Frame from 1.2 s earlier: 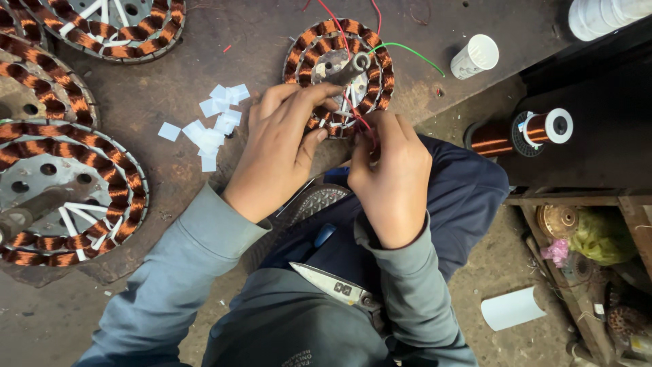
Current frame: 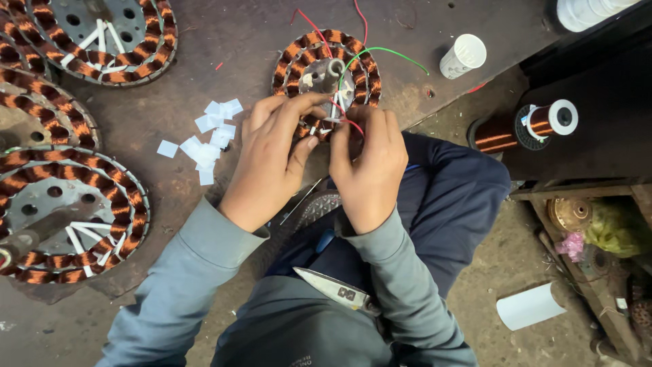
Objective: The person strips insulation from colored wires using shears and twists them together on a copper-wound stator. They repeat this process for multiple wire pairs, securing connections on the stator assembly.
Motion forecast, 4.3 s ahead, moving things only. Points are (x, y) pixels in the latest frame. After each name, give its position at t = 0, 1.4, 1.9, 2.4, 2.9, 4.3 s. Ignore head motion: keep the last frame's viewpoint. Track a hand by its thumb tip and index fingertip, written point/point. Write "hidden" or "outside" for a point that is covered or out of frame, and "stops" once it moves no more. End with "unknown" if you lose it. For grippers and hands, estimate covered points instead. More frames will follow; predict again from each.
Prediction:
red insulated wire: (344, 118) (343, 104) (353, 123) (357, 124) (353, 124) (342, 109)
left hand: (318, 139)/(319, 95) (318, 142)/(325, 103) stops
right hand: (346, 124)/(354, 118) (350, 120)/(357, 107) (353, 120)/(359, 107) (356, 134)/(370, 124) (356, 141)/(367, 126) (353, 132)/(357, 114)

